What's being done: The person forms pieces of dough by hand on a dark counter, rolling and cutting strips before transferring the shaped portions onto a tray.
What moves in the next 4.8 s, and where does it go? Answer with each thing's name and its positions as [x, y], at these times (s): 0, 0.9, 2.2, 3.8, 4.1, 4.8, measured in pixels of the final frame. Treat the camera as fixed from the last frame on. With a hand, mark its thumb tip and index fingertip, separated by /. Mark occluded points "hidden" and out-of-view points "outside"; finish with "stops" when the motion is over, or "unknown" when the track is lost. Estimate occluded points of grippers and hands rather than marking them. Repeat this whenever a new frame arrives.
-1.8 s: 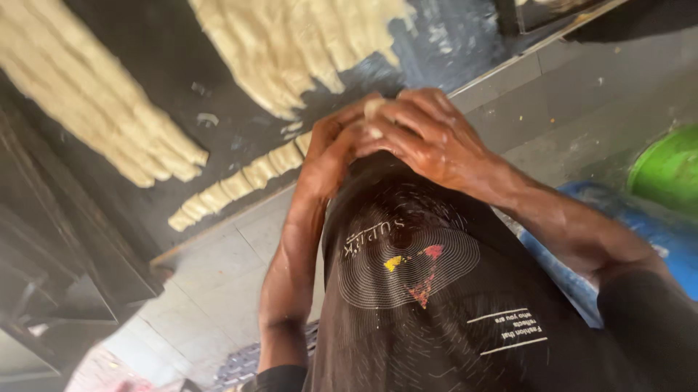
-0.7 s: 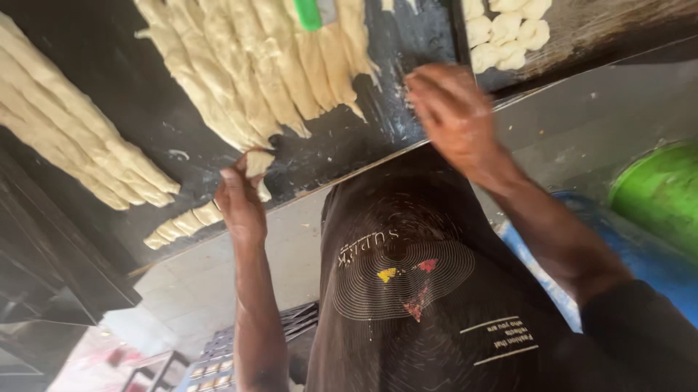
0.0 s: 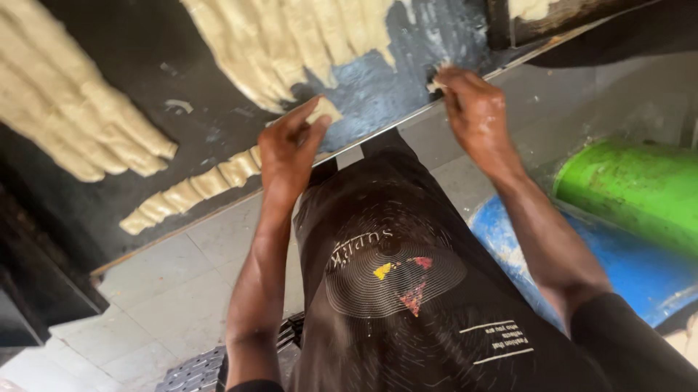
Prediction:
small dough piece: [324, 110] [349, 147] [406, 97] hidden hidden hidden
small dough piece: [249, 163] [249, 163] [249, 163] [249, 163] [219, 169] [287, 150]
left hand: [333, 123]/[323, 101] [363, 158]/[360, 131] [391, 117]/[388, 95] [222, 213]/[203, 199] [233, 176]/[226, 163] [302, 147]/[298, 125]
right hand: [439, 88]/[431, 75] [374, 142]/[366, 115] [413, 115]/[414, 108] unknown

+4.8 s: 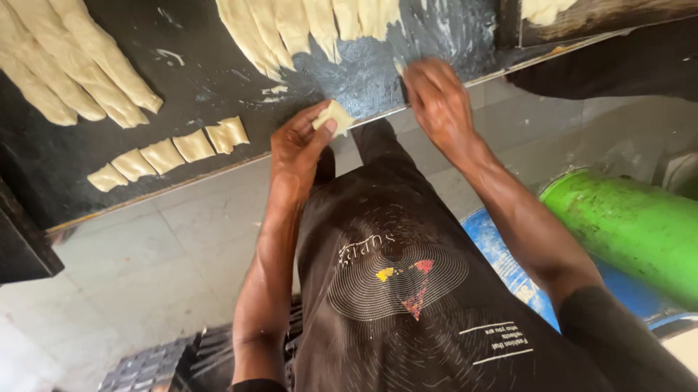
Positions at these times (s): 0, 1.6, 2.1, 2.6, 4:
small dough piece: [333, 118] [506, 17] hidden hidden hidden
small dough piece: [227, 135] [227, 135] [227, 135] [239, 145] [346, 121]
left hand: [334, 123]/[330, 100] [416, 96]/[445, 59] [249, 126]/[241, 117] [239, 155]/[242, 140] [340, 124]/[354, 97]
right hand: [414, 78]/[407, 69] [456, 68]/[449, 44] unknown

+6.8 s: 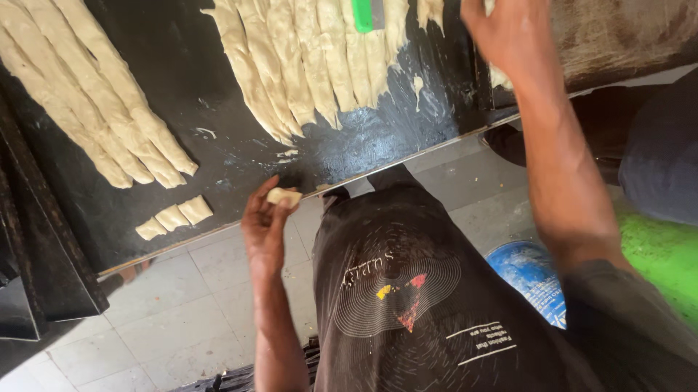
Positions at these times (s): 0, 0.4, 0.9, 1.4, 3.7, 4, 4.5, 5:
small dough piece: [284, 197] [348, 167] [412, 88] [376, 168] hidden hidden hidden hidden
small dough piece: [195, 210] [195, 210] [195, 210] [195, 210] [100, 238] [115, 204] [251, 180] [247, 194]
left hand: [286, 200]/[275, 179] [352, 171]/[345, 152] [416, 86]/[413, 74] [378, 170]/[380, 141] [118, 241]/[101, 229] [91, 196]/[119, 186] [270, 184]/[264, 165] [286, 182]/[289, 160]
right hand: [472, 10]/[477, 9] [420, 119]/[419, 101] [405, 161]/[393, 150] [384, 166]/[380, 151] [380, 35]/[380, 30] [336, 116]/[333, 107] [333, 141]/[321, 140] [295, 197]/[286, 182]

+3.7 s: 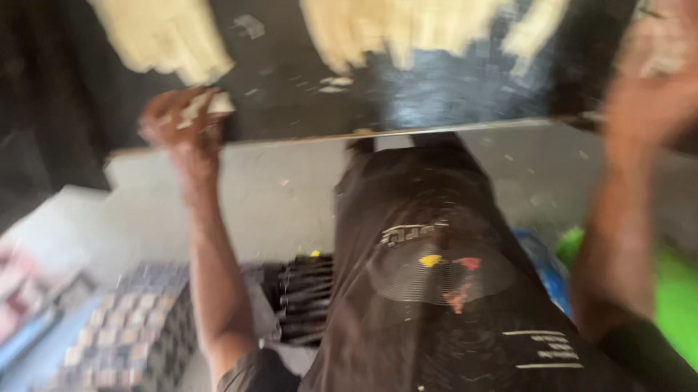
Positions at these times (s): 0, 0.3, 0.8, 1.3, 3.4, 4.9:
small dough piece: [216, 105] [254, 78] [400, 115] [425, 132] hidden hidden
small dough piece: [371, 157] [371, 157] [371, 157] [371, 157] [212, 61] [404, 140]
left hand: [218, 113]/[212, 94] [226, 57]/[247, 57] [389, 122]/[388, 99] [418, 130]/[429, 108] [212, 70]/[202, 45] [387, 145]/[405, 128]
right hand: [642, 23]/[643, 16] [490, 82]/[494, 71] [474, 107]/[463, 101] [425, 150]/[431, 132] unknown

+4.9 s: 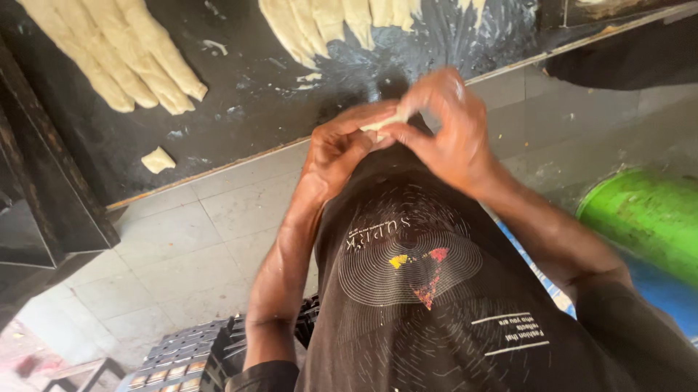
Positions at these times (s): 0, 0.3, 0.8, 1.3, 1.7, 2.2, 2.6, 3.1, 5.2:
small dough piece: [384, 122] [407, 119] outside hidden hidden hidden hidden hidden hidden
small dough piece: [158, 160] [158, 160] [158, 160] [106, 197] [159, 176] [322, 116] [367, 135] [364, 126] hidden
left hand: [373, 137]/[386, 114] [399, 118]/[403, 88] [394, 84]/[414, 30] [114, 189]/[92, 183] [154, 177]/[148, 172] [316, 127]/[316, 105] [358, 147]/[359, 103] [358, 149]/[371, 119] [264, 168]/[262, 149]
right hand: [392, 135]/[398, 112] [415, 123]/[413, 102] outside outside [434, 43]/[444, 20] [466, 63]/[465, 55] [372, 130]/[367, 109] [378, 133]/[379, 108] outside

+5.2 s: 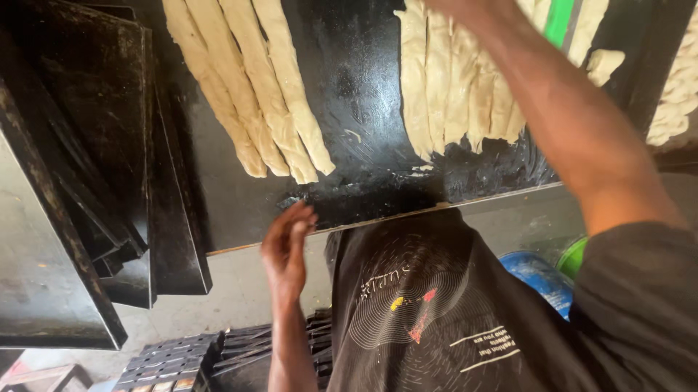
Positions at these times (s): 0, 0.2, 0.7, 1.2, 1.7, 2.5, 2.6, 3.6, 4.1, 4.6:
long dough strip: [413, 78] [398, 94] [416, 184] [360, 171] [381, 155] [473, 144] [473, 157] [546, 148] [544, 172] [545, 160]
left hand: [307, 217]/[305, 197] [389, 171]/[340, 115] [321, 190]/[333, 158] [440, 177]/[437, 127] [465, 158]/[474, 117] [416, 170]/[420, 126] [416, 171]/[418, 127] [421, 181]/[434, 150] [377, 225]/[366, 193] [392, 204]/[383, 171]
right hand: [390, 30]/outside [376, 78]/[397, 30] [507, 205]/[484, 198] [468, 165]/[463, 153] [515, 146]/[510, 134] [477, 192]/[504, 130] [477, 192]/[503, 130] [437, 231]/[448, 157] [422, 165]/[425, 126] unknown

